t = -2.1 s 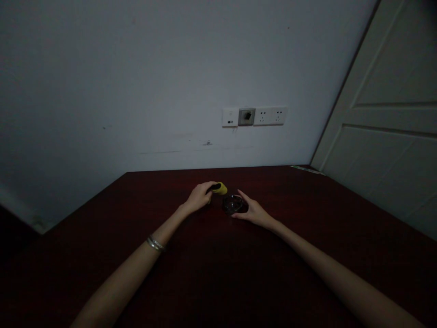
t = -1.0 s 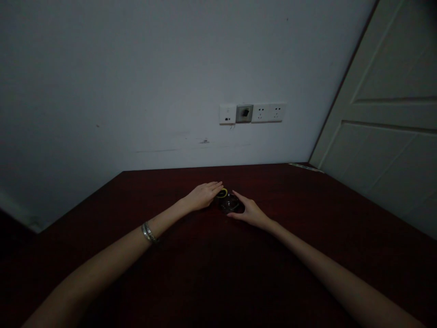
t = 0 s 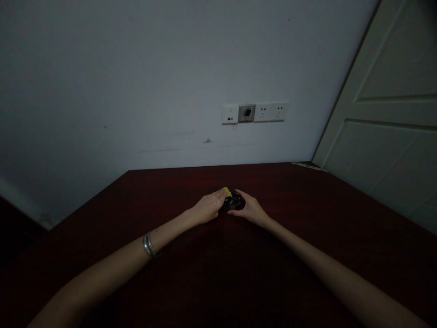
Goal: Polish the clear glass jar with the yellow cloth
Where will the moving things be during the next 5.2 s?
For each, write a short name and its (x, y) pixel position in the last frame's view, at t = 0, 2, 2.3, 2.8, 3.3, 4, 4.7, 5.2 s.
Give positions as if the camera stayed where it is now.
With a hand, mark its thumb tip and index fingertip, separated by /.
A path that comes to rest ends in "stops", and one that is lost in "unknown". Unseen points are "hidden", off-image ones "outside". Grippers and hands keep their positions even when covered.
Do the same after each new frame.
clear glass jar: (235, 201) (235, 202) (235, 202) (233, 202) (229, 201) (229, 201) (226, 199) (225, 199)
yellow cloth: (225, 195) (226, 196) (225, 199) (227, 186) (218, 173) (245, 176) (224, 201) (227, 201)
left hand: (216, 206)/(229, 193) (216, 203)/(230, 199) (216, 208)/(225, 206) (222, 190)/(235, 175) (217, 174)/(216, 160) (224, 193)/(221, 171) (230, 216)/(226, 184) (229, 214)/(226, 187)
right hand: (229, 213)/(233, 189) (229, 212)/(232, 191) (230, 212)/(232, 192) (230, 213)/(232, 190) (237, 196)/(237, 180) (243, 169)/(241, 169) (228, 206)/(220, 202) (234, 207)/(222, 205)

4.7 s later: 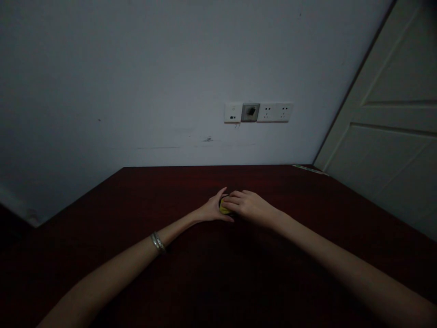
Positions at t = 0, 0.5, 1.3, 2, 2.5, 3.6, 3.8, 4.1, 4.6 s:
yellow cloth: (227, 207) (230, 207) (245, 200) (226, 207) (240, 201) (231, 208) (234, 206) (240, 202) (252, 200)
right hand: (231, 212)/(222, 207) (238, 213)/(225, 210) (252, 204)/(240, 204) (233, 212)/(220, 208) (248, 208)/(237, 203) (240, 216)/(228, 211) (244, 215)/(232, 209) (249, 211)/(238, 205) (258, 203)/(245, 193)

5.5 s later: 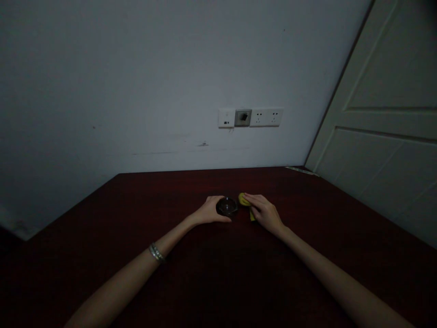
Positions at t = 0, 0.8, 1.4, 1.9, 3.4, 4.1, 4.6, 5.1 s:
clear glass jar: (227, 207) (227, 199) (224, 207) (224, 203) (219, 201) (222, 200) (221, 200) (216, 197)
yellow cloth: (247, 203) (248, 200) (249, 195) (236, 193) (234, 192) (232, 189) (231, 188) (227, 191)
left hand: (231, 224)/(227, 200) (234, 211)/(226, 193) (230, 222)/(219, 195) (228, 216)/(220, 195) (228, 212)/(214, 192) (228, 213)/(214, 192) (228, 210)/(216, 192) (223, 205)/(210, 191)
right hand: (253, 206)/(242, 197) (254, 203)/(244, 193) (254, 194)/(245, 180) (240, 193)/(228, 178) (244, 196)/(228, 180) (236, 199)/(226, 179) (242, 197)/(225, 178) (244, 206)/(220, 188)

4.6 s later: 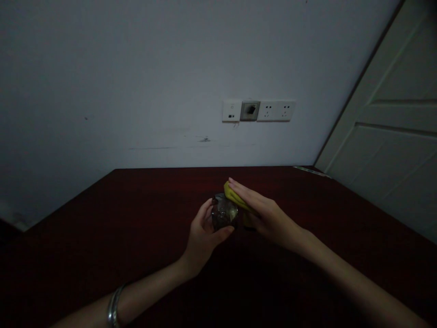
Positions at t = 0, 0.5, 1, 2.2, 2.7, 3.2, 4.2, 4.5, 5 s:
clear glass jar: (224, 211) (218, 207) (224, 211) (214, 201) (224, 209) (225, 211) (230, 216) stops
yellow cloth: (236, 198) (231, 200) (245, 203) (237, 208) (247, 194) (236, 198) (245, 201) (240, 200) (246, 204)
left hand: (232, 227)/(218, 199) (226, 218)/(210, 197) (232, 231)/(215, 197) (223, 212)/(208, 192) (232, 230)/(217, 194) (235, 232)/(219, 194) (237, 244)/(223, 198) stops
right hand: (250, 209)/(230, 185) (253, 220)/(223, 198) (253, 210)/(234, 182) (257, 222)/(229, 193) (259, 201)/(233, 176) (259, 216)/(228, 189) (261, 211)/(235, 180) (263, 226)/(233, 187) (264, 228)/(236, 188)

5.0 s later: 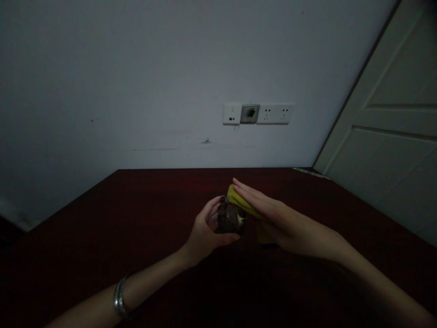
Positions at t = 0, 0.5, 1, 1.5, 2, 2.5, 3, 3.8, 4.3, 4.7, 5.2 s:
clear glass jar: (231, 216) (224, 210) (228, 204) (221, 199) (227, 199) (226, 200) (228, 202) (228, 202) (228, 199) (228, 199) (226, 192)
yellow cloth: (244, 203) (245, 193) (240, 193) (227, 202) (235, 186) (241, 194) (243, 195) (243, 194) stops
left hand: (238, 240)/(225, 199) (233, 231)/(219, 195) (236, 224)/(224, 188) (233, 214)/(220, 184) (235, 219)/(222, 183) (234, 217)/(221, 185) (234, 222)/(221, 188) (235, 219)/(223, 185) (236, 216)/(223, 185) (236, 217)/(223, 184) (229, 205)/(226, 184)
right hand: (261, 225)/(236, 188) (261, 208)/(238, 175) (248, 206)/(232, 179) (255, 217)/(220, 192) (246, 196)/(224, 171) (235, 204)/(222, 177) (235, 192)/(226, 177) (237, 195)/(225, 182) (237, 194)/(226, 184) (238, 195)/(226, 186) (239, 191)/(230, 179)

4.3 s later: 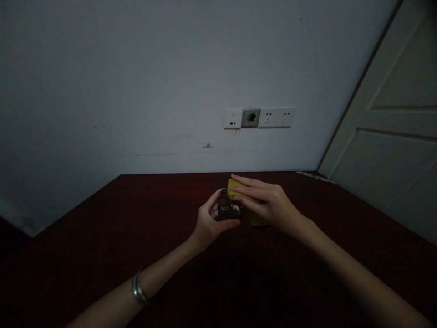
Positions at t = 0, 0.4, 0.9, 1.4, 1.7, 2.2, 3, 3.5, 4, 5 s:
clear glass jar: (230, 205) (230, 205) (228, 198) (231, 199) (231, 198) (228, 196) (230, 198) stops
left hand: (239, 223)/(225, 190) (239, 224)/(225, 189) (232, 211)/(228, 189) (236, 211)/(229, 189) (237, 210)/(231, 191) (235, 207)/(230, 191) (238, 213)/(225, 189) (239, 217)/(228, 190) stops
right hand: (239, 200)/(228, 189) (241, 201)/(228, 192) (241, 197)/(232, 185) (244, 195)/(235, 183) (246, 196)/(236, 185) (244, 200)/(232, 190) (247, 195)/(234, 185) (246, 191)/(235, 182) (242, 198)/(229, 193) (239, 208)/(224, 209)

